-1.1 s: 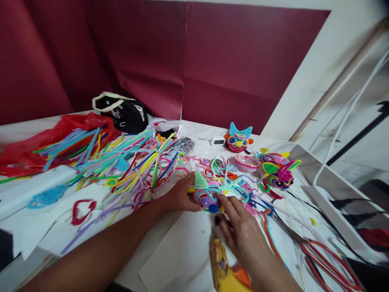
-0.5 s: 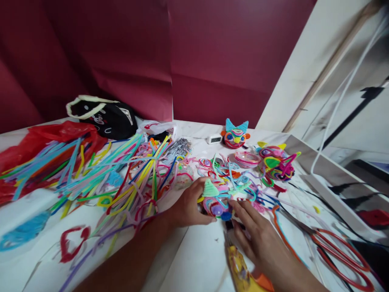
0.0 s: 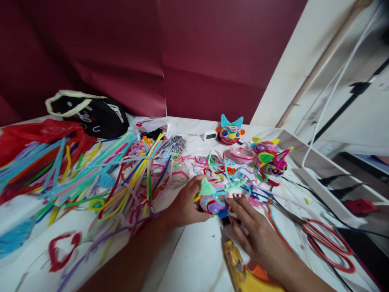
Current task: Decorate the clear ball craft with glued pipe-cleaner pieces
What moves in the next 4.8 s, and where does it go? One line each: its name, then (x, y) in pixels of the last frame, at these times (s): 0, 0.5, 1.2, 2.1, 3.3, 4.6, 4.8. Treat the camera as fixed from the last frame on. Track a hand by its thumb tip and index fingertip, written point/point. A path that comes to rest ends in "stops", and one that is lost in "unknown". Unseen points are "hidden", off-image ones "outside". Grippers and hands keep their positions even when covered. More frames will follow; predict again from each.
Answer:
lilac pipe cleaner: hidden hidden (247, 230) (247, 230) (247, 230) (263, 222) (335, 193)
left hand: (209, 213)/(210, 183) (209, 211)/(211, 185) (209, 212)/(207, 182) (210, 213)/(206, 183) (215, 209)/(206, 173) (186, 177)/(181, 164) (186, 181)/(186, 173)
right hand: (235, 220)/(223, 200) (237, 222)/(225, 202) (250, 208)/(241, 196) (238, 158)/(231, 159) (280, 282)/(260, 268) (258, 210)/(252, 209) (295, 195)/(290, 196)

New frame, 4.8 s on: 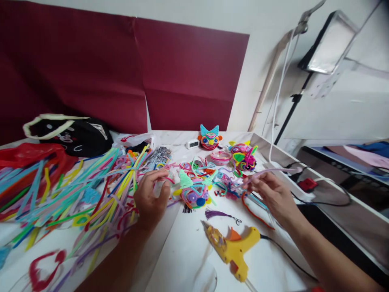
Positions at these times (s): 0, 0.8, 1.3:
lilac pipe cleaner: (267, 171) (258, 198) (249, 206)
left hand: (168, 182)/(167, 175) (230, 219)/(235, 229) (220, 227)/(223, 237)
right hand: (252, 180)/(250, 183) (243, 205)/(241, 208) (249, 202)/(248, 206)

